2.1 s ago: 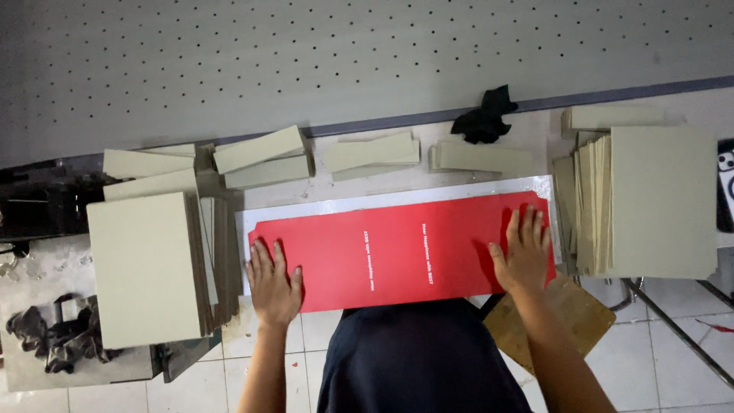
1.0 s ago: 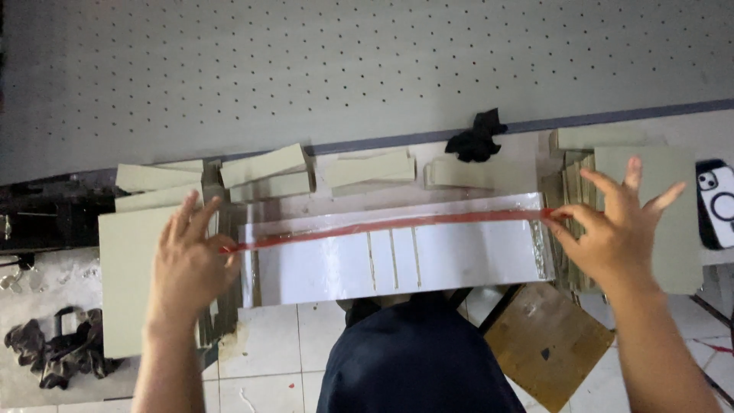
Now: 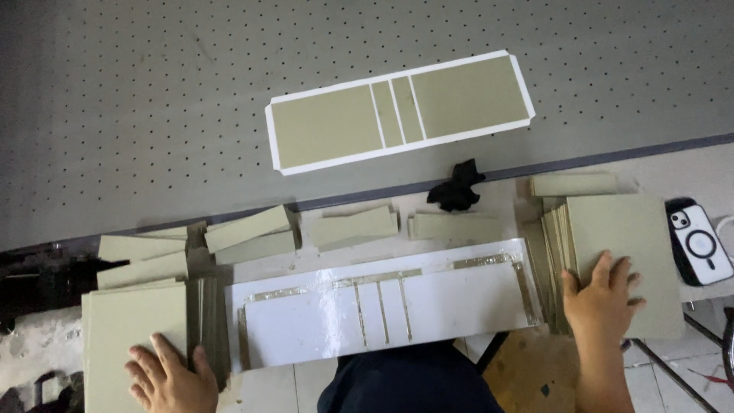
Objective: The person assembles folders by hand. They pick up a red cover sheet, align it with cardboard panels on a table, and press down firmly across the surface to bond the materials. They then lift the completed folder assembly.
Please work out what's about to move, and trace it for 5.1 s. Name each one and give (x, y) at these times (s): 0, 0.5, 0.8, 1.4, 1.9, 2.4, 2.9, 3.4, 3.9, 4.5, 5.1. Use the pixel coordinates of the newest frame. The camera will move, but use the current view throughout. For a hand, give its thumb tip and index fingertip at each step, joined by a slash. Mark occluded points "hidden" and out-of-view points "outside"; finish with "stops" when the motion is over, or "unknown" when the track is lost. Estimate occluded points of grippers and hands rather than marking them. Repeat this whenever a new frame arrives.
large grey cardboard panel: (140, 351) (132, 351) (290, 342) (326, 336) (316, 340) (314, 335) (316, 322) stops
large grey cardboard panel: (625, 266) (544, 261) (482, 324) (477, 314) (477, 313) (477, 313) (480, 298) stops
narrow grey cardboard strip: (456, 226) (456, 226) (456, 226) (456, 226) (456, 226) (456, 226) (468, 226) (408, 318) (415, 312) (412, 309) (411, 307)
narrow grey cardboard strip: (352, 226) (352, 226) (352, 226) (352, 226) (352, 226) (352, 226) (352, 226) (368, 213) (373, 248) (387, 315) (388, 307)
left hand: (202, 346)/(152, 336) (150, 387)/(140, 357) (300, 399)/(312, 374) (319, 380)/(348, 358) (309, 384)/(335, 361) (325, 378)/(329, 351) (305, 360)/(296, 331) (356, 228)/(365, 214) (360, 271)/(362, 265) (386, 324)/(382, 300) (376, 321)/(378, 297)
right hand: (564, 271)/(611, 251) (553, 319)/(542, 291) (497, 361)/(473, 354) (484, 352)/(469, 345) (484, 349)/(468, 345) (481, 359)/(463, 331) (480, 235)/(469, 229) (413, 317)/(413, 312) (423, 316)/(417, 308) (420, 310)/(421, 312) (413, 309)/(417, 300)

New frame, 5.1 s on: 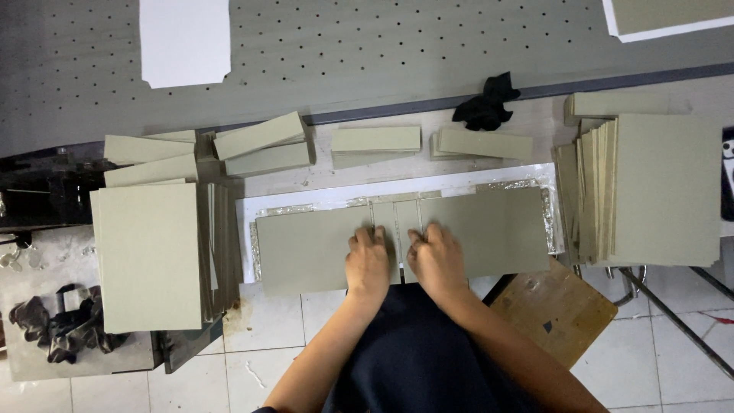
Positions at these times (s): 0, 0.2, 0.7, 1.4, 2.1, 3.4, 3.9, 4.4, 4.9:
red cover sheet with white back: (185, 41) (185, 41) (185, 41) (185, 41) (185, 41) (185, 41) (185, 41) (185, 41) outside
left hand: (372, 255)/(376, 232) (375, 253)/(379, 230) (387, 251)/(377, 234) (391, 255)/(388, 225) (378, 242)/(382, 219) (373, 235)/(371, 212) (379, 243)/(377, 219) (372, 244)/(349, 213) (368, 234)/(343, 203)
right hand: (411, 243)/(415, 235) (431, 243)/(430, 230) (436, 236)/(439, 212) (407, 245)/(398, 227) (410, 239)/(400, 220) (409, 228)/(403, 212) (401, 248)/(401, 226) (419, 80)/(423, 68) (438, 51)/(451, 39)

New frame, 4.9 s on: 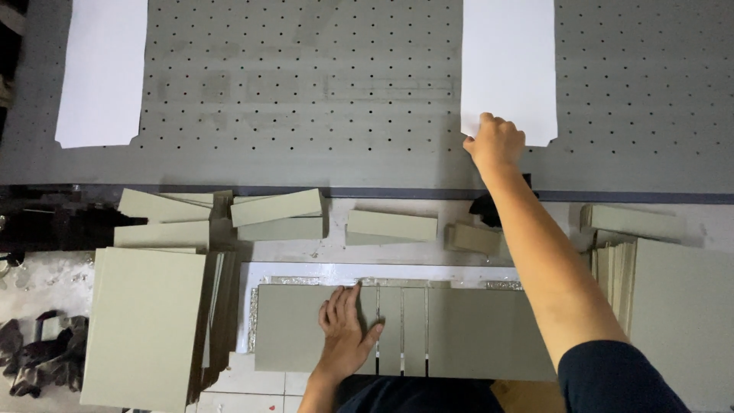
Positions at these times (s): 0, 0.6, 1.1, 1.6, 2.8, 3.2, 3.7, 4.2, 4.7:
red cover sheet with white back: (509, 63) (654, 69) outside outside outside outside outside outside outside
left hand: (380, 323)/(358, 284) (344, 321)/(344, 293) (463, 168)/(429, 148) (323, 301)/(318, 300) (261, 364)/(273, 334) (263, 362)/(275, 333) (269, 360)/(277, 327) (264, 363)/(273, 329) (263, 365)/(272, 329)
right hand: (470, 139)/(485, 130) (616, 77)/(633, 48) unknown

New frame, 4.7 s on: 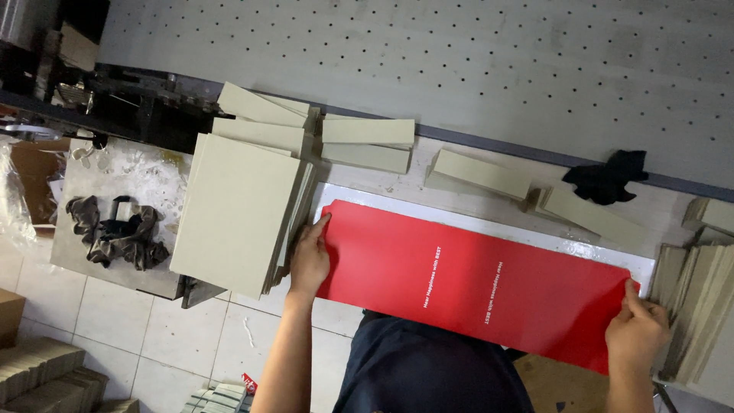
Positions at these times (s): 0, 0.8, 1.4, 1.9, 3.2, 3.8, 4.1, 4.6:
red cover sheet with white back: (464, 285) (459, 276) (459, 276) (471, 273) (458, 269) stops
left hand: (315, 242)/(328, 213) (313, 247)/(325, 212) (325, 236)/(330, 212) (404, 218)/(395, 204) (472, 247)/(479, 217) (409, 266)/(398, 235) (481, 267)/(491, 232) (375, 251)/(363, 217)
right hand: (632, 310)/(630, 286) (626, 302)/(626, 281) (621, 296)/(626, 278) (542, 258)/(554, 239) (450, 294)/(483, 257) (538, 291)/(577, 270) (467, 253)/(499, 222) (538, 293)/(577, 272)

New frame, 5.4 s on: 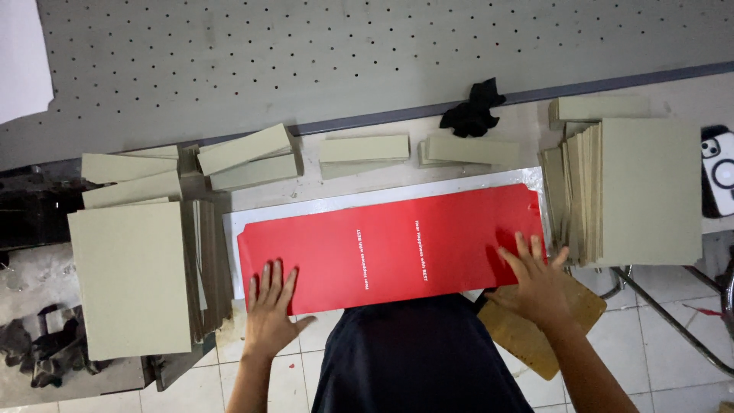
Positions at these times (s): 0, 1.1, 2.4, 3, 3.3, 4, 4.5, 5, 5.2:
red cover sheet with white back: (391, 250) (373, 154) (644, 11) stops
large grey cardboard panel: hidden (244, 182) (671, 12) stops
large grey cardboard panel: hidden (500, 139) (611, 81) stops
narrow grey cardboard strip: hidden (377, 159) (536, 118) stops
narrow grey cardboard strip: hidden (335, 164) (511, 124) stops
large grey cardboard panel: (133, 279) (133, 279) (203, 274) (297, 284) (295, 284) (298, 285) (297, 274) stops
large grey cardboard panel: (651, 192) (651, 192) (519, 214) (469, 271) (467, 269) (466, 265) (466, 250) stops
narrow grey cardboard strip: (473, 150) (473, 150) (473, 150) (473, 150) (473, 150) (473, 150) (473, 150) (453, 150) (453, 155)
narrow grey cardboard strip: (365, 148) (365, 148) (365, 148) (365, 148) (365, 148) (365, 148) (365, 148) (353, 148) (341, 154)
left hand: (308, 311)/(293, 265) (174, 201)/(156, 148) (217, 317)/(228, 283) (289, 314)/(320, 299) (287, 318)/(317, 299) (296, 319)/(320, 299) (301, 280)/(289, 253) (347, 164)/(353, 159) (338, 166)/(345, 160)
right hand: (490, 291)/(505, 247) (598, 119)/(626, 98) (514, 260)/(506, 232) (483, 297)/(459, 294) (474, 295)/(457, 292) (470, 289)/(454, 286) (467, 216)/(461, 198) (471, 166)/(464, 160) (474, 167)/(471, 161)

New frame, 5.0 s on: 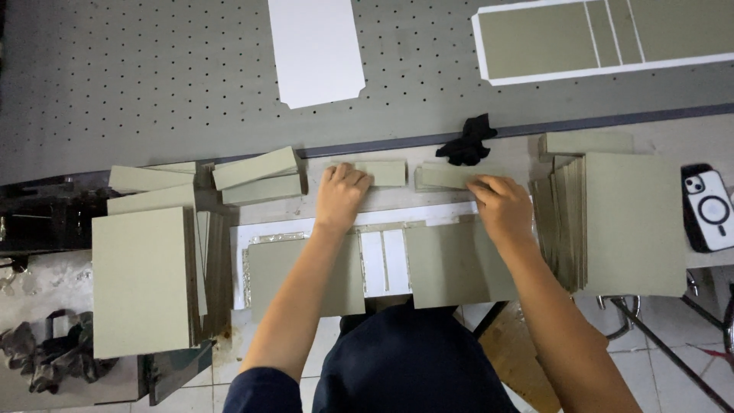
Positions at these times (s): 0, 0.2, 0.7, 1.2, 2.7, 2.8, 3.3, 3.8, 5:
narrow grey cardboard strip: (461, 177) (461, 178) (409, 281) (405, 278) (403, 279) (404, 279) (397, 274) stops
narrow grey cardboard strip: (367, 173) (357, 176) (382, 284) (384, 281) (381, 280) (381, 280) (384, 279) (370, 265) (370, 265)
red cover sheet with white back: (317, 50) (317, 50) (317, 50) (317, 50) (317, 50) (317, 50) (317, 50) (520, 13) outside
left hand: (361, 185)/(368, 181) (354, 185)/(361, 180) (378, 288)/(373, 267) (376, 281)/(374, 263) (385, 279)/(378, 250) (386, 280)/(378, 250) (387, 279)/(379, 250) (372, 274)/(372, 254) (355, 272)/(336, 245)
right hand: (477, 191)/(471, 185) (480, 191)/(477, 185) (410, 291)/(412, 290) (405, 288)/(409, 291) (411, 293)/(399, 267) (415, 292)/(403, 267) (422, 270)/(415, 248) (494, 88)/(511, 80) (649, 9)/outside

